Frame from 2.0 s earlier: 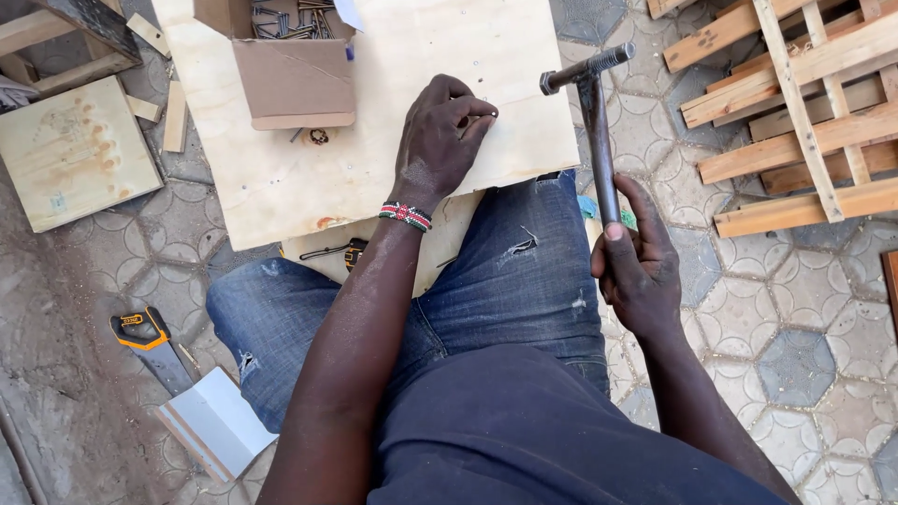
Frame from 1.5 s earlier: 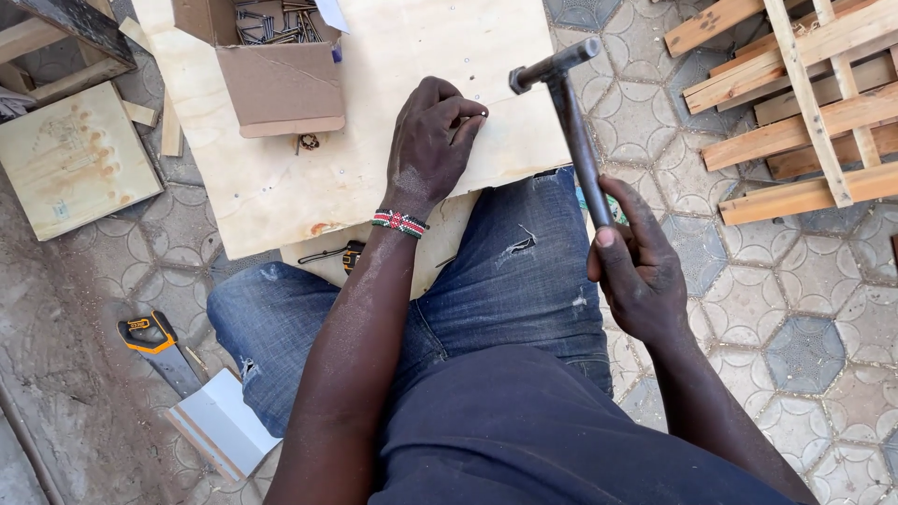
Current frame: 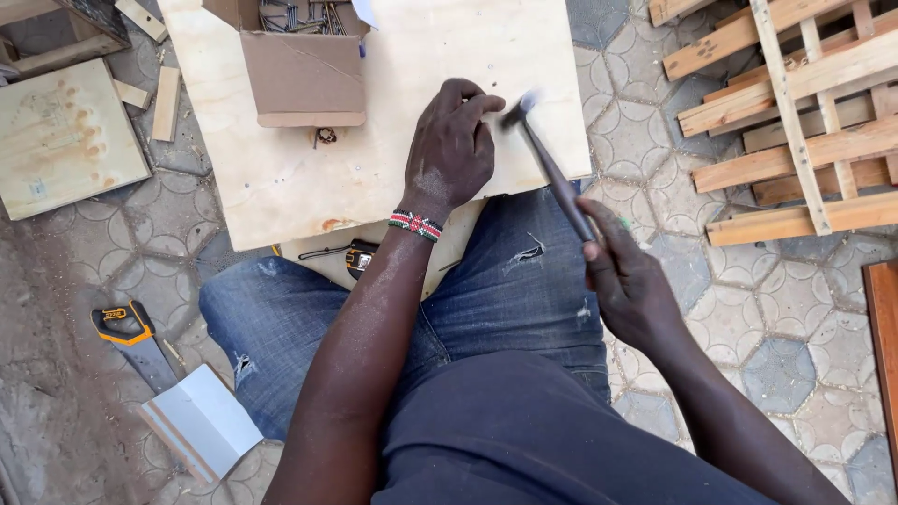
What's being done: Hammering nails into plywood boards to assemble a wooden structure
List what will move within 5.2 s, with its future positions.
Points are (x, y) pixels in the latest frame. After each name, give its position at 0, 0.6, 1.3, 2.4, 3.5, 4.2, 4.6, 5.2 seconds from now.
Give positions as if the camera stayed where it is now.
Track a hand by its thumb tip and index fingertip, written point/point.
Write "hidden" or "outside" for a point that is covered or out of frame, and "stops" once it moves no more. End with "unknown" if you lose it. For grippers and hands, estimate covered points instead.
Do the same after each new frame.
metal hammer: (550, 168) (556, 156) (540, 169) (494, 292) (365, 241) (341, 265) (426, 268) (426, 268)
plywood structure: (386, 105) (386, 105) (386, 105) (386, 105) (386, 105) (387, 83) (391, 68) (378, 41)
left hand: (477, 126)/(497, 106) (472, 124)/(493, 100) (473, 127)/(494, 100) (321, 160)/(304, 145) (189, 227)/(191, 205) (210, 201)/(218, 191) (236, 149)/(251, 176) (311, 190)/(325, 211)
right hand: (589, 246)/(581, 202) (599, 239)/(599, 193) (588, 239)/(579, 193) (570, 298)/(543, 277) (445, 211)/(433, 202) (416, 233)/(430, 221) (452, 167)/(436, 156) (485, 77)/(471, 62)

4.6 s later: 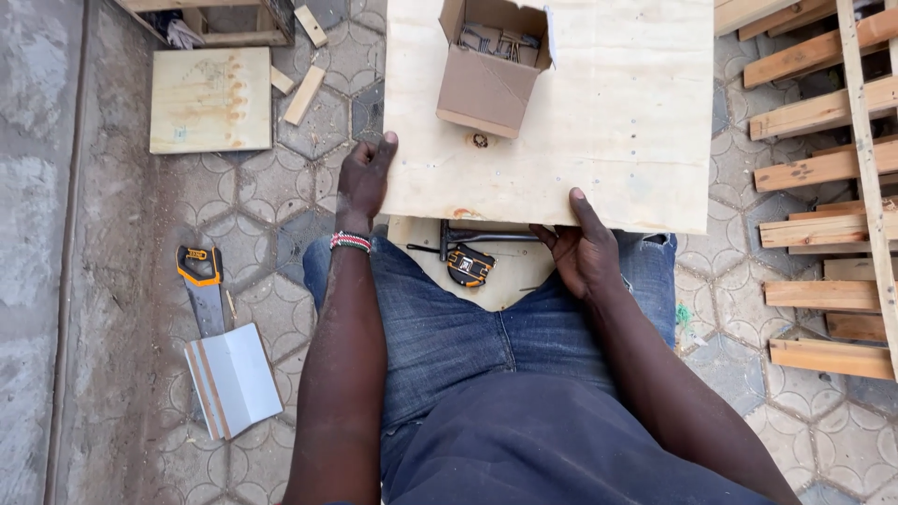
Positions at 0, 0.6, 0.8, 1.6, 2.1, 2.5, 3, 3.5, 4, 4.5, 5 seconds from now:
plywood structure: (550, 101) (547, 78) (535, 69) (565, 59) (531, 97) stops
cardboard box of screws: (492, 70) (491, 67) (484, 63) (538, 85) (522, 128) (523, 126) (531, 127) stops
left hand: (391, 135)/(388, 161) (441, 183)/(444, 205) (470, 191)/(472, 214) (611, 213)/(614, 221) (642, 219)/(656, 221) (617, 229)/(633, 237) (605, 262)/(613, 270) (552, 255)/(572, 255) (484, 232)/(507, 229) (460, 220)/(476, 220) (466, 217)/(486, 219)
right hand: (575, 194)/(560, 182) (620, 129)/(607, 116) (612, 109)/(605, 99) (655, 150)/(656, 123) (665, 125)/(661, 115) (680, 116)/(676, 114) (690, 124)/(687, 113) (697, 130)/(688, 115) (661, 117)/(662, 112) (668, 113)/(667, 114) (685, 116)/(680, 122)

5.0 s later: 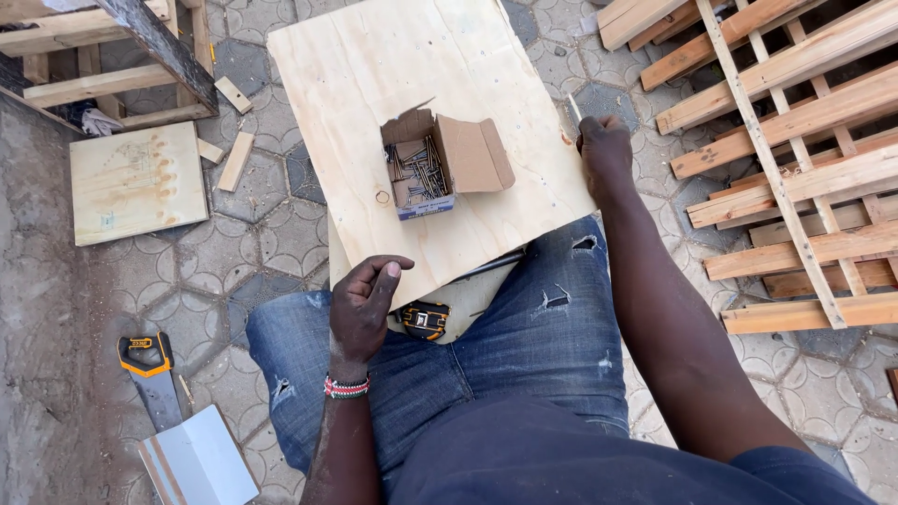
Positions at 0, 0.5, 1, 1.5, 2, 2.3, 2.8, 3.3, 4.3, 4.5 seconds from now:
thin wood splinter: (574, 108) (575, 109) (574, 113) (570, 113) (579, 116) (579, 112) (581, 117) (588, 123) hidden hidden
right hand: (585, 126)/(582, 131) (586, 132)/(591, 125) (585, 138)/(574, 112) (587, 140)/(571, 113) (587, 125)/(582, 118) (585, 122)/(584, 120) (586, 133)/(573, 112) (591, 129)/(579, 120) stops

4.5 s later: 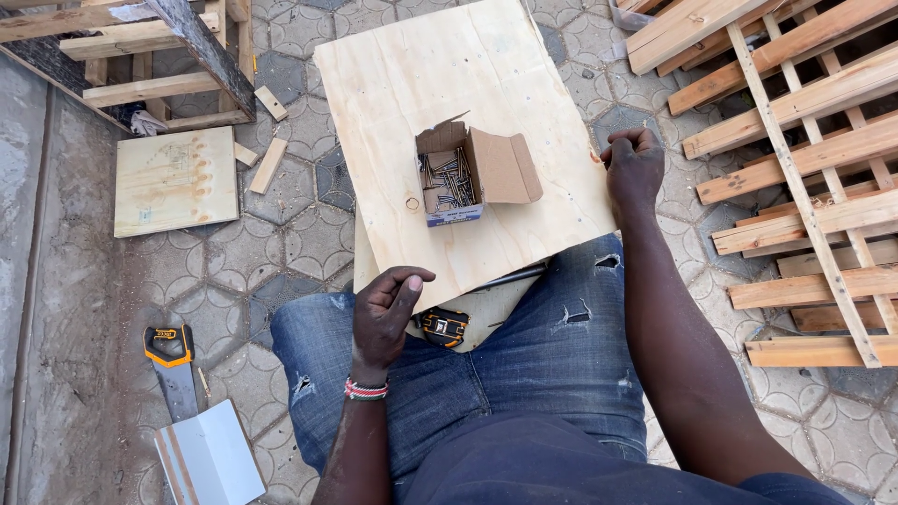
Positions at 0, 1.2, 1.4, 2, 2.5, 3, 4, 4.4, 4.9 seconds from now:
plywood structure: (463, 149) (463, 149) (463, 149) (463, 149) (463, 149) (463, 148) (460, 142) (449, 139) (427, 127)
cardboard box of screws: (462, 171) (462, 171) (462, 171) (462, 171) (462, 171) (461, 169) (446, 138) (440, 132) (438, 110)
left hand: (414, 270)/(430, 268) outside outside outside/(319, 501) (357, 211)/(364, 225) (363, 172)/(363, 206) (339, 121)/(315, 130) unknown
right hand: (616, 145)/(609, 139) (602, 139)/(605, 143) (603, 143)/(604, 126) (621, 152)/(611, 125) (601, 142)/(613, 99) (539, 244)/(514, 275) (524, 185)/(516, 202) (520, 176)/(512, 194) (535, 104)/(529, 121)

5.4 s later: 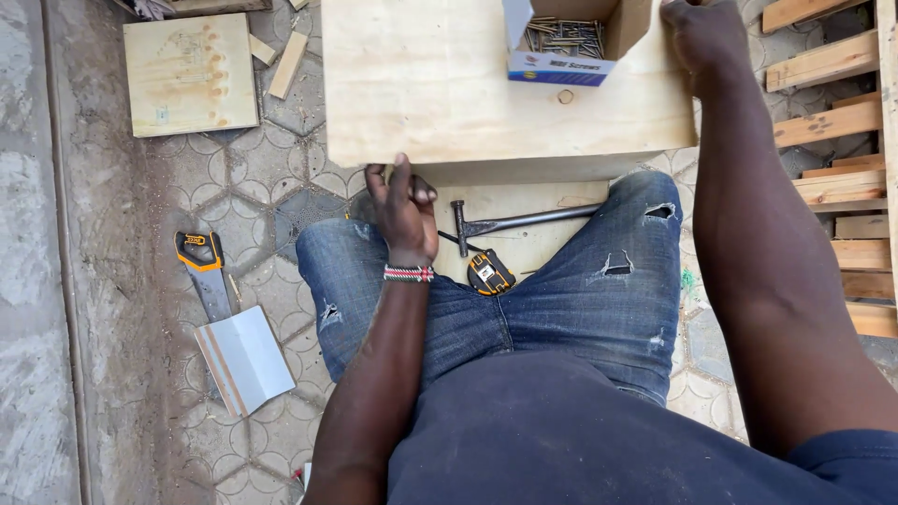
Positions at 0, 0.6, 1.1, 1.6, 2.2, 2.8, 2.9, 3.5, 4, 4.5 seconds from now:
metal hammer: (516, 220) (516, 220) (506, 221) (493, 223) (552, 209) (597, 168) (613, 151) (588, 168) (551, 189) (569, 178)
plywood structure: (505, 56) (514, 84) stops
cardboard box of screws: (568, 39) (582, 58) stops
small nail: hidden hidden hidden hidden (438, 159) (480, 141) (485, 142) (498, 160) stops
left hand: (401, 158)/(392, 164) (344, 212)/(360, 203) (320, 219)/(306, 201) (325, 186)/(345, 165) (443, 160)/(431, 151) (481, 145)/(488, 136) (484, 145)/(494, 139) (494, 157)/(503, 160) stops
right hand: (663, 9)/(664, 13) (785, 135)/(757, 147) (527, 217)/(522, 203) (508, 232)/(512, 215) (583, 238)/(580, 224) (596, 213)/(606, 203) (603, 206)/(623, 193) (607, 239)/(596, 263) (586, 249)/(583, 267) (601, 257)/(608, 276)

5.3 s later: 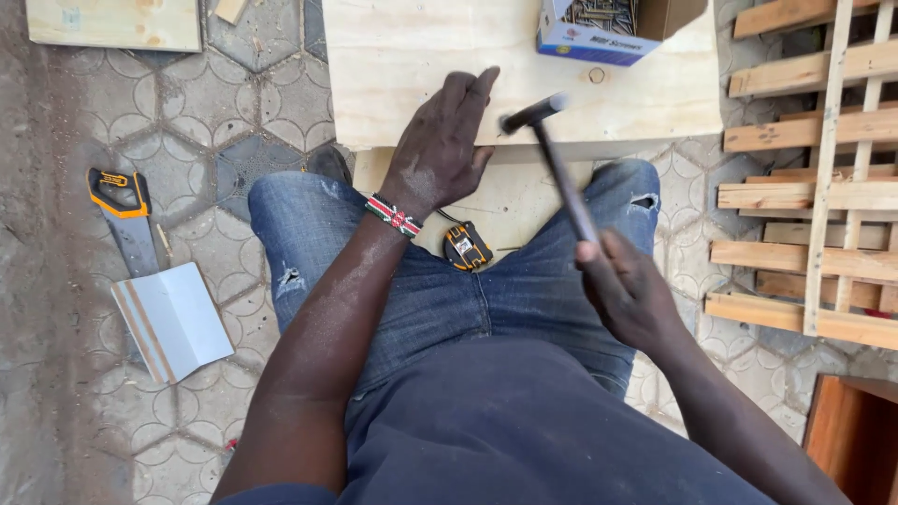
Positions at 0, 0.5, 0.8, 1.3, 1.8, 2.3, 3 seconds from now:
metal hammer: (558, 168) (603, 143) (541, 177) (560, 161) (520, 223) (467, 200) (388, 188)
plywood structure: (522, 49) (522, 49) (522, 49) (522, 49) (522, 49) (527, 59) (383, 29)
left hand: (486, 151)/(493, 67) (488, 153)/(494, 66) (489, 149)/(492, 66) (489, 156)/(492, 71) (370, 117)/(340, 57) (368, 116)/(370, 94) (278, 122)/(280, 106)
right hand: (581, 248)/(583, 272) (610, 230)/(607, 256) (572, 243)/(597, 276) (581, 234)/(590, 267) (565, 251)/(568, 245) (512, 208)/(505, 195) (367, 103)/(355, 80)

